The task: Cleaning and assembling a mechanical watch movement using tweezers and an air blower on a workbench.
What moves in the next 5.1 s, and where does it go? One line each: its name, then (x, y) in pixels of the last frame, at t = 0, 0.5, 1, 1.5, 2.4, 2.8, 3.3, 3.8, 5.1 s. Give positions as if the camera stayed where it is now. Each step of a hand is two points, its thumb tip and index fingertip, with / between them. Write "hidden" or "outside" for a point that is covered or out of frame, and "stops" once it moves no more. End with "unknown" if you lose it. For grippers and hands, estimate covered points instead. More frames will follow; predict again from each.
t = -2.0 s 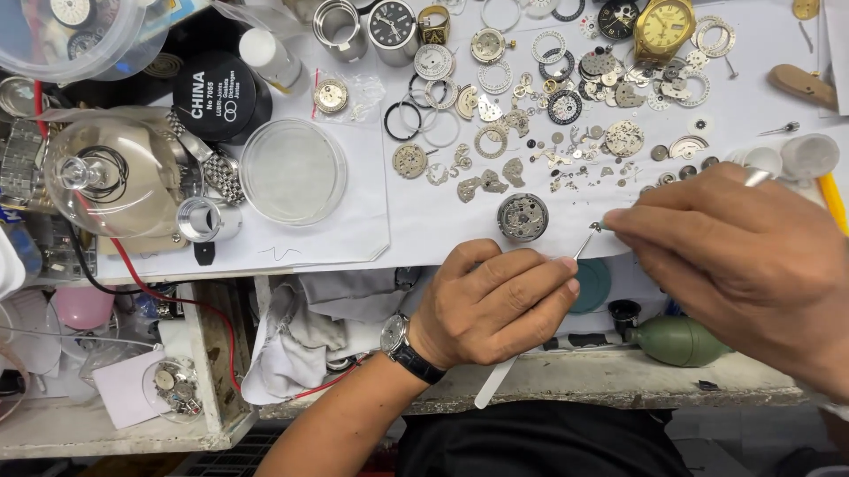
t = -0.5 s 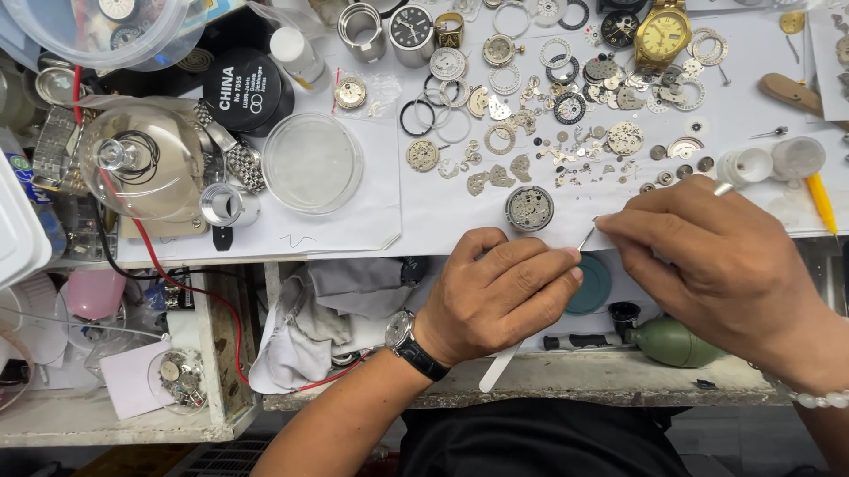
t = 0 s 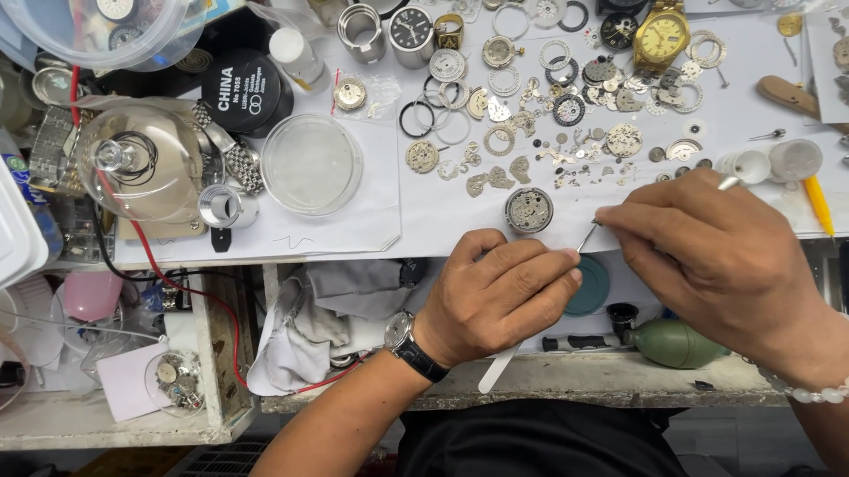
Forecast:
steel tweezers: (539, 309) (538, 309) (539, 309) (523, 285) (534, 296) (535, 299) (529, 314) (547, 381) (642, 314)
teal cleaning putty: hidden hidden hidden (656, 206) hidden hidden (745, 113) (717, 112) (717, 104)
left hand: (568, 278)/(573, 280) (572, 274)/(572, 280) (568, 278)/(574, 280) (578, 264)/(571, 249) (562, 257)/(567, 251) (561, 259)/(566, 256) (571, 278)/(570, 264) (593, 338)/(598, 329) (578, 219)/(531, 131)
right hand: (613, 232)/(607, 209) (609, 236)/(597, 211) (615, 234)/(612, 216) (674, 213)/(669, 195) (616, 210)/(610, 200) (605, 217)/(596, 204) (757, 123)/(767, 89) (731, 109)/(735, 102) (629, 301)/(623, 287)

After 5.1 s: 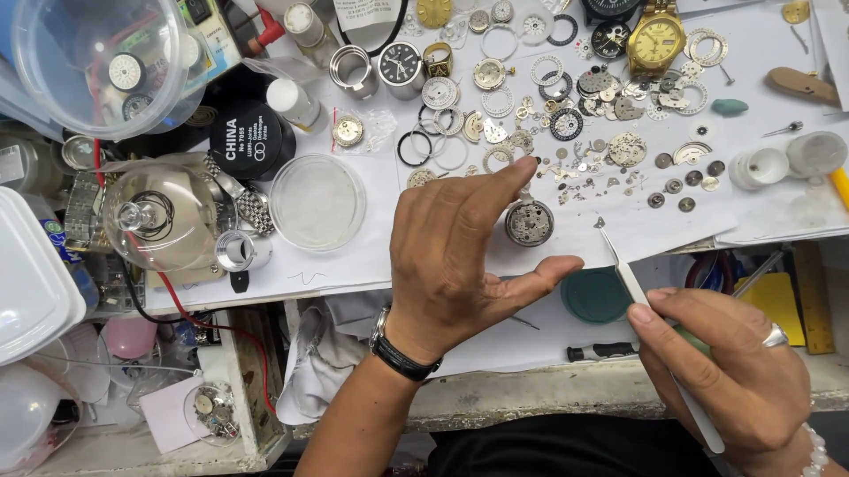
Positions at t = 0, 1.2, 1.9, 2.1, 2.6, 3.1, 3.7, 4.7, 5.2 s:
steel tweezers: (659, 338) (687, 318) (656, 291) (657, 290) (663, 293) (667, 289) (677, 291) (710, 293) (701, 280)
tiny metal watch bridge: (598, 223) (587, 222) (543, 226) (543, 225) (546, 227) hidden hidden hidden hidden
watch movement in round metal holder: (528, 223) (528, 223) (523, 230) (524, 231) (522, 231) (522, 232) (519, 233) (546, 218) (546, 218)
left hand: (581, 249)/(520, 170) (558, 243)/(498, 157) (519, 252)/(492, 156) (516, 254)/(490, 156) (520, 254)/(491, 159) (522, 252)/(494, 160) (527, 249)/(497, 162) (586, 227)/(533, 131) (573, 228)/(527, 137)
right hand: (646, 323)/(637, 311) (666, 328)/(662, 302) (645, 298)/(631, 289) (645, 297)/(630, 288) (642, 293)/(633, 286) (640, 278)/(637, 270) (646, 280)/(649, 265) (668, 273)/(674, 253) (668, 265)/(671, 253)

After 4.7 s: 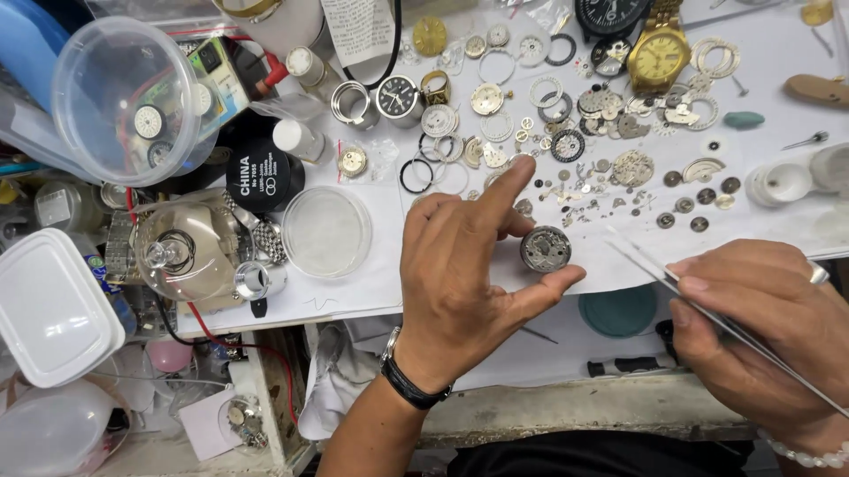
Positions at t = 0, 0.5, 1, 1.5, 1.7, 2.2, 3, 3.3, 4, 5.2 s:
steel tweezers: (723, 322) (716, 305) (710, 300) (711, 303) (714, 304) (721, 303) (666, 322) (664, 321) (663, 324) hidden
watch movement in round metal holder: (545, 249) (545, 249) (545, 249) (545, 249) (545, 249) (545, 249) (521, 262) (522, 261) (521, 263) (537, 264)
left hand: (584, 259)/(519, 172) (568, 263)/(513, 178) (554, 257)/(513, 180) (559, 265)/(516, 179) (558, 263)/(517, 180) (560, 266)/(517, 182) (539, 268)/(492, 191) (539, 268)/(492, 191) (538, 270)/(494, 192) (562, 282)/(503, 192)
right hand: (679, 299)/(683, 279) (681, 288)/(684, 276) (678, 283)/(687, 274) (678, 287)/(691, 277) (679, 282)/(687, 276) (686, 282)/(693, 272) (644, 312)/(642, 292) (638, 312)/(640, 301) (636, 313)/(636, 303) outside

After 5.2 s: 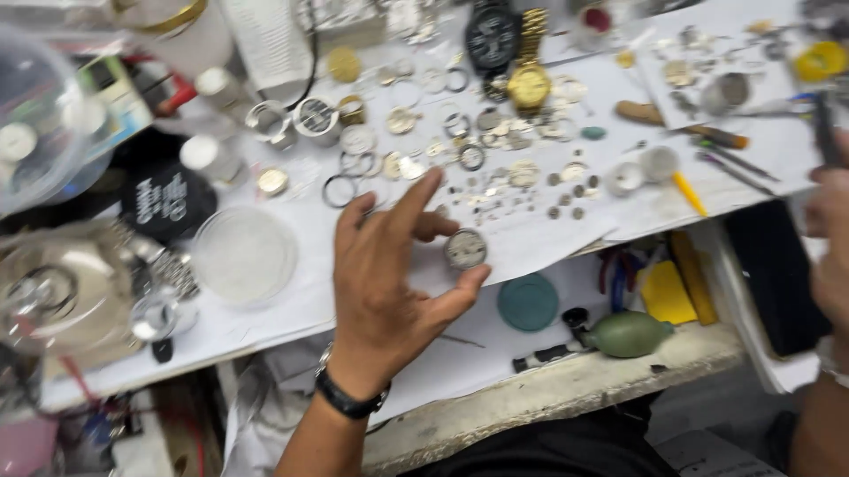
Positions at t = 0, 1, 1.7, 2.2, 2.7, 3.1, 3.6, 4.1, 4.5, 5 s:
watch movement in round metal holder: (466, 249) (447, 255) stops
precision screwdriver with purple band: (825, 133) hidden (505, 219) (499, 218) (499, 221) (500, 225) (498, 227) stops
left hand: (488, 263)/(431, 182) (468, 265)/(439, 244) (471, 260)/(439, 244) stops

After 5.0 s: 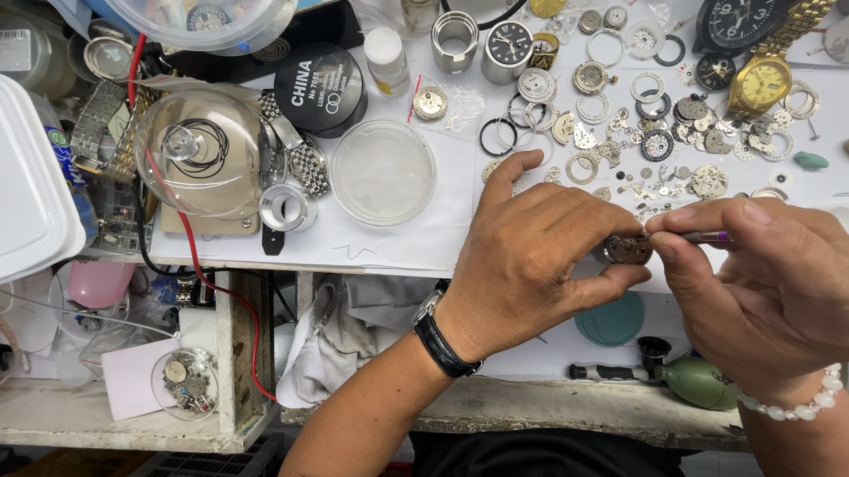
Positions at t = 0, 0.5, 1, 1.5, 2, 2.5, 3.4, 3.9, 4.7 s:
precision screwdriver with purple band: (695, 237) (693, 239) (692, 238) (683, 240) (682, 243) (682, 239) (683, 238) (770, 248) (702, 247)
left hand: (645, 256)/(631, 229) (645, 257)/(628, 232) (643, 254)/(624, 236) (640, 254)/(619, 240) (640, 255)/(623, 237) (638, 255)/(621, 237) (638, 249)/(624, 236) (653, 261)/(638, 215) (652, 270)/(639, 142)
right hand: (663, 233)/(746, 215) (658, 233)/(742, 218) (650, 226)/(749, 216) (672, 239)/(739, 222) (682, 237)/(729, 227) (690, 238)/(733, 215) (683, 231)/(722, 219) (790, 249)/(762, 232) (693, 247)/(769, 218)

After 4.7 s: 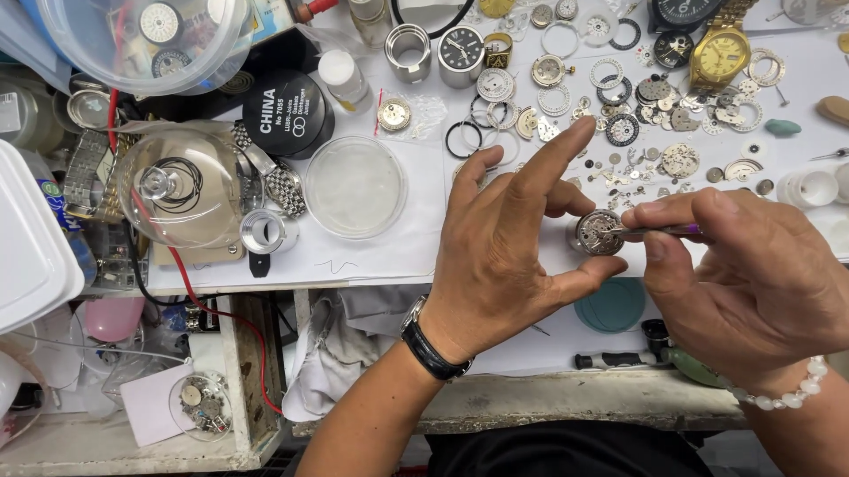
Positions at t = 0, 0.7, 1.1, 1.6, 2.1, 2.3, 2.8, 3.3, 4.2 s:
watch movement in round metal holder: (598, 233) (595, 235) (594, 236) (603, 216) (608, 206) (608, 207) (608, 211) (603, 213) (686, 259)
precision screwdriver with purple band: (659, 231) (664, 217) (658, 218) (760, 241) (702, 262) (691, 263) (684, 264) (691, 267) outside
left hand: (619, 257)/(576, 136) (615, 250)/(582, 143) (614, 250)/(586, 146) (623, 237)/(590, 140) (648, 223)/(599, 135) (654, 223)/(600, 134) (651, 217)/(598, 133) (636, 219)/(599, 138) (701, 304)/(689, 198)
right hand: (656, 230)/(713, 197) (664, 214)/(714, 174) (658, 213)/(706, 184) (785, 236)/(776, 207) (708, 250)/(702, 235) (693, 248)/(685, 227) (684, 248)/(683, 227) (688, 251)/(690, 227) outside

